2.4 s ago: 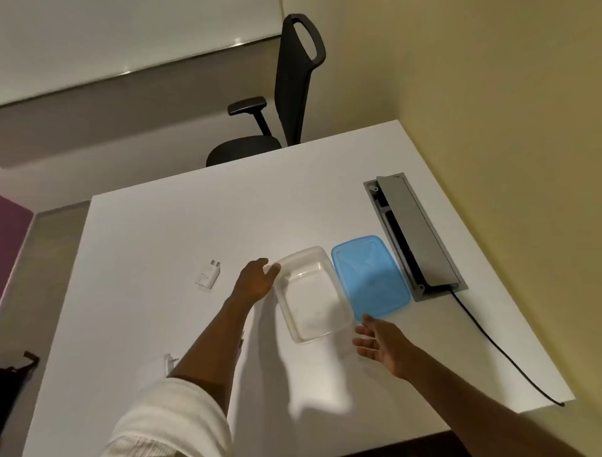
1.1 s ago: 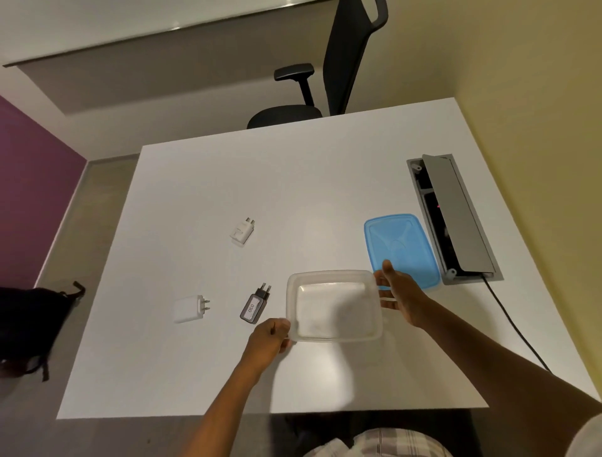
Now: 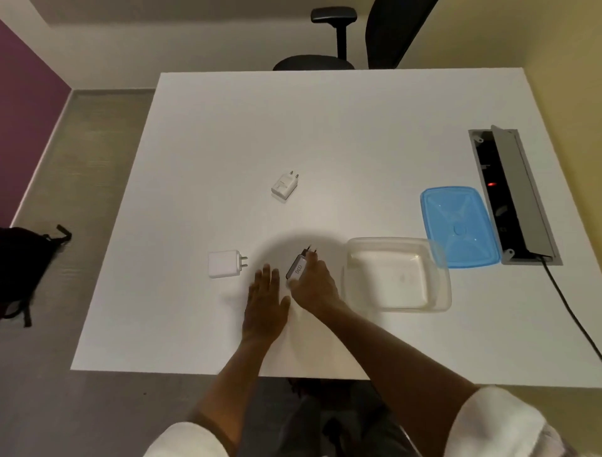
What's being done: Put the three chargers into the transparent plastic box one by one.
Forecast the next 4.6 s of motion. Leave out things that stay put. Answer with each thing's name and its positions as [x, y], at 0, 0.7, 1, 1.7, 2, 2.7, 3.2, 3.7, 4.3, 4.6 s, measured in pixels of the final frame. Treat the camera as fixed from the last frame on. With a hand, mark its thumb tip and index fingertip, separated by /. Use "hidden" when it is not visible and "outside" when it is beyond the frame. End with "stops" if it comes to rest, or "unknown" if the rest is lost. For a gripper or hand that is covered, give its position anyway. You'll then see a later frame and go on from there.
black charger with white label: [298, 267] [297, 263] [309, 262] [356, 277] stops
small white charger: [285, 186] [285, 186] [285, 186] [285, 186] [285, 186] [285, 186] [293, 189] [301, 193] [371, 261] [373, 271]
right hand: [290, 277]/[305, 256] [288, 278]/[294, 250] [297, 283]/[308, 246] [357, 295]/[356, 265] [352, 292]/[349, 264] [295, 202]/[307, 188] [265, 186]/[285, 172] [309, 199]/[303, 177] [361, 275]/[370, 242] [365, 284]/[372, 257]

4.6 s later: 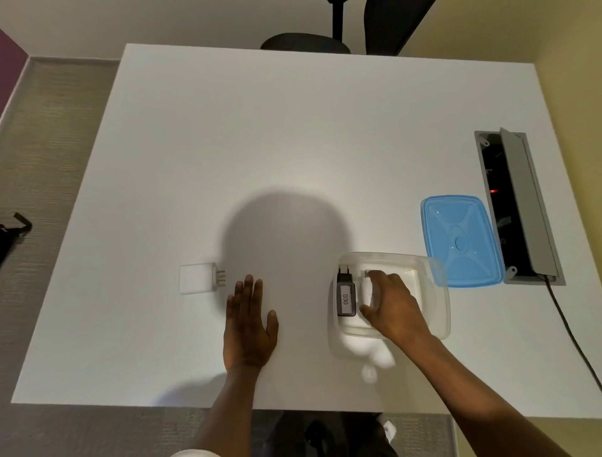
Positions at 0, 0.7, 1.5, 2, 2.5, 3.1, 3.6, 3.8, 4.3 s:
large square white charger: [198, 278] [198, 278] [198, 278] [198, 278] [198, 278] [207, 278] [244, 283] [260, 288] [281, 303]
left hand: [270, 311]/[255, 282] [270, 312]/[255, 282] [270, 312]/[256, 282] [238, 336]/[227, 305] [190, 330]/[169, 304] [191, 329]/[170, 304] [188, 331]/[168, 304] [187, 331]/[167, 305] [259, 316]/[240, 288]
right hand: [360, 307]/[368, 275] [357, 309]/[366, 275] [370, 294]/[375, 274] [303, 299]/[297, 278] [194, 306]/[193, 278] [187, 301]/[190, 282] [245, 306]/[236, 277] [265, 311]/[256, 274] [268, 328]/[285, 286]

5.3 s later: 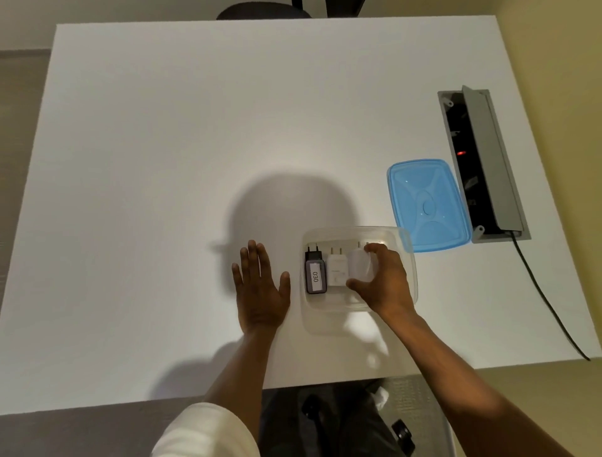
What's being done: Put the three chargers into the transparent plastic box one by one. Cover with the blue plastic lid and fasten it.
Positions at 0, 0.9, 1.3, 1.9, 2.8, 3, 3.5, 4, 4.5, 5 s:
blue plastic lid: [428, 205] [428, 205] [428, 205] [428, 205] [431, 210] [430, 208] [437, 177] [415, 188] [377, 262] [361, 273]
left hand: [283, 274]/[256, 248] [280, 273]/[255, 247] [261, 257]/[263, 250] [367, 175]/[375, 181] [427, 165]/[401, 164] [423, 161]/[399, 162] [417, 132]/[394, 133] [374, 148]/[359, 165] [356, 266]/[326, 234] [346, 283]/[316, 243]
right hand: [345, 283]/[366, 249] [350, 271]/[363, 248] [398, 261]/[400, 247] [482, 245]/[482, 234] [475, 242]/[470, 239] [475, 235]/[470, 234] [487, 211]/[488, 204] [482, 210]/[474, 221] [429, 296]/[436, 269] [409, 309]/[415, 275]

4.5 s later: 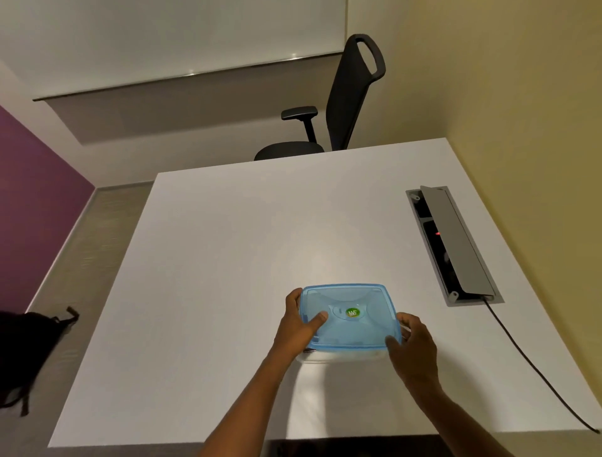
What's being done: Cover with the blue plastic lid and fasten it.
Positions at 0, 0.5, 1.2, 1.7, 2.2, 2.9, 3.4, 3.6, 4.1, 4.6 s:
blue plastic lid: [350, 317] [340, 327] stops
left hand: [325, 315]/[306, 293] [322, 331]/[300, 300] [306, 316]/[289, 300] [298, 298]/[300, 302] [298, 299]/[303, 299] [294, 298]/[299, 302] [295, 297]/[296, 300] [295, 294]/[296, 301] [291, 323]/[294, 326] [297, 345]/[296, 351]
right hand: [390, 343]/[394, 321] [378, 357]/[381, 328] [378, 331]/[387, 312] [374, 290]/[368, 295] [371, 291]/[373, 296] [326, 315]/[321, 297] [317, 341]/[311, 304] [316, 338]/[310, 302] [345, 329]/[349, 304] [382, 343]/[387, 345]

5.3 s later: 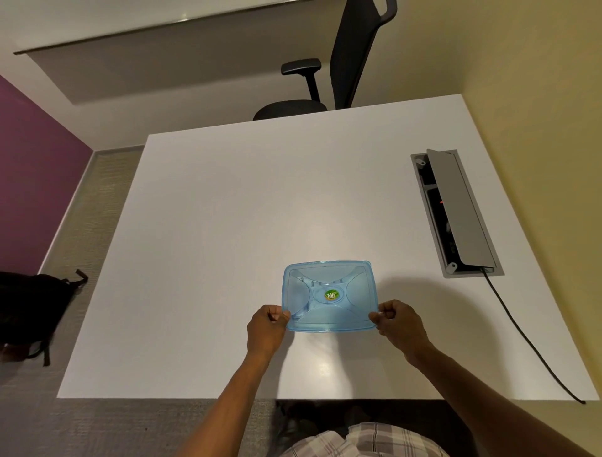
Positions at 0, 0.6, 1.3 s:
left hand: [286, 312]/[283, 311] [324, 288]/[309, 261] [324, 287]/[309, 259]
right hand: [369, 313]/[379, 309] [334, 295]/[346, 267] [332, 291]/[346, 263]

